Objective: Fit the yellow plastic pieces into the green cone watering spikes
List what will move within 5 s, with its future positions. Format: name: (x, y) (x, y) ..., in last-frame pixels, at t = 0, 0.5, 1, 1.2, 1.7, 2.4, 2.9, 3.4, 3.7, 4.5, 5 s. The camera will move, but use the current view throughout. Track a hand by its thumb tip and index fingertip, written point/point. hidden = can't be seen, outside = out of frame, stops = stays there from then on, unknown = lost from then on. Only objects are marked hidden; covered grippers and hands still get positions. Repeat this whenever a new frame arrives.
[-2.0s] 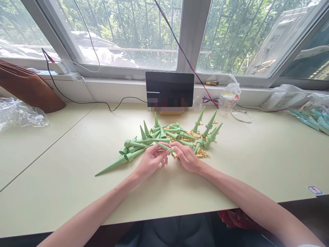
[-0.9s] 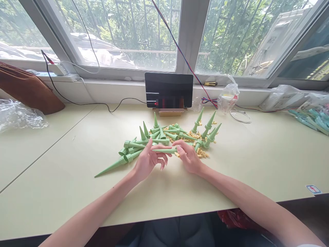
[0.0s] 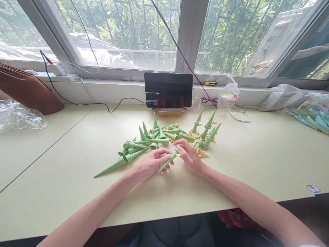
green cone watering spike with yellow valve: (169, 161) (172, 162) (172, 163) (172, 161) (173, 159) (174, 157) (174, 156) (170, 153) (169, 153) stops
left hand: (171, 155)/(173, 157) (174, 160)/(176, 158) (174, 162)/(179, 160) (174, 162)/(177, 163) (172, 159)/(174, 156) (167, 151)/(171, 155) (166, 151)/(170, 154) (164, 148)/(168, 155) (165, 148)/(166, 154) (166, 151)/(169, 153) (165, 149)/(171, 152)

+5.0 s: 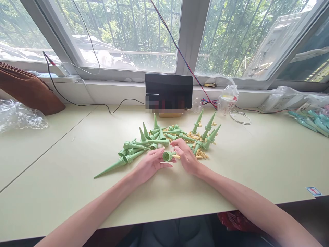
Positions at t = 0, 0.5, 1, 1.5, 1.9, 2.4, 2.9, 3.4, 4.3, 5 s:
left hand: (165, 150)/(171, 153) (167, 152)/(168, 155) (169, 153)/(172, 156) (168, 152)/(171, 157) (170, 153)/(170, 157) (170, 153)/(172, 155) (170, 155)/(174, 153) stops
right hand: (177, 147)/(170, 147) (177, 148)/(171, 141) (173, 150)/(170, 142) (174, 149)/(171, 141) (175, 148)/(172, 140) (175, 147)/(173, 139) (175, 148)/(172, 138) (175, 147)/(174, 136) (176, 146)/(176, 137) (179, 145)/(170, 148)

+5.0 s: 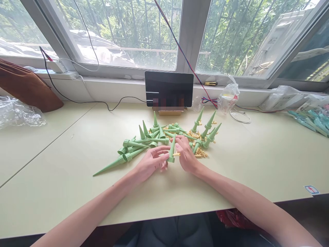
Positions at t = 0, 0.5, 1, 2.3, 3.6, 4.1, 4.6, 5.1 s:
green cone watering spike with yellow valve: (172, 151) (171, 153) (170, 155) (171, 155) (171, 158) (172, 159) (169, 153) (167, 153)
left hand: (171, 155)/(174, 148) (171, 156)/(174, 159) (171, 156)/(171, 163) (173, 157)/(176, 155) (168, 161)/(176, 155) (166, 161)/(177, 155) (169, 155)/(176, 148) (170, 150)/(173, 149)
right hand: (178, 143)/(170, 146) (176, 144)/(168, 149) (173, 149)/(164, 152) (174, 146)/(166, 156) (173, 148)/(165, 159) (171, 149)/(171, 162) (176, 142)/(169, 159) (175, 143)/(174, 163)

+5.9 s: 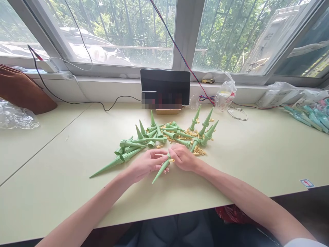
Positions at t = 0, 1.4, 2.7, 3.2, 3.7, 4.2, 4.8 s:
green cone watering spike with yellow valve: (162, 168) (166, 167) (168, 159) (168, 156) (167, 156) (166, 151) (166, 152)
left hand: (169, 157)/(174, 157) (171, 155)/(171, 156) (167, 155)/(167, 151) (166, 157)/(169, 157) (163, 160)/(172, 161) (165, 156)/(168, 156) (165, 145)/(163, 146)

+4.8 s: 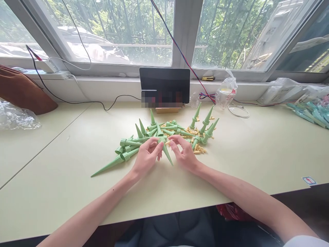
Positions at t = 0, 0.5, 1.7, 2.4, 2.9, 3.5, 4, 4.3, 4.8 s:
green cone watering spike with yellow valve: (166, 151) (162, 150) (161, 154) (162, 159) (163, 158) (164, 158) (164, 154) stops
left hand: (165, 143)/(163, 145) (163, 141)/(161, 147) (164, 143)/(164, 148) (166, 148)/(166, 146) (165, 149)/(166, 146) (166, 153)/(168, 151) (165, 148)/(164, 146) (163, 143)/(162, 145) (163, 143)/(163, 146)
right hand: (171, 143)/(168, 141) (168, 148)/(165, 145) (167, 153)/(168, 156) (168, 148)/(173, 156) (168, 145)/(174, 154) (168, 147)/(175, 155) (170, 142)/(171, 154) (168, 147)/(169, 152) (169, 146)/(172, 152)

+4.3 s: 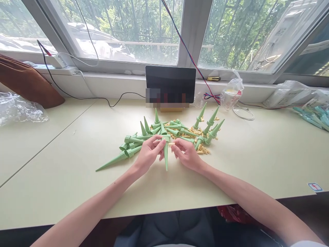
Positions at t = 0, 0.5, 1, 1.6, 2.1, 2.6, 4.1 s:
left hand: (167, 141)/(166, 143) (167, 141)/(166, 144) (170, 144)/(167, 144) (168, 142)/(167, 142) (170, 143)/(174, 142) (170, 143)/(175, 140) (168, 147)/(168, 148)
right hand: (172, 146)/(172, 150) (173, 145)/(175, 151) (171, 144)/(174, 152) (171, 145)/(175, 150) (169, 153)/(168, 154) (168, 154)/(168, 154) (175, 142)/(176, 145)

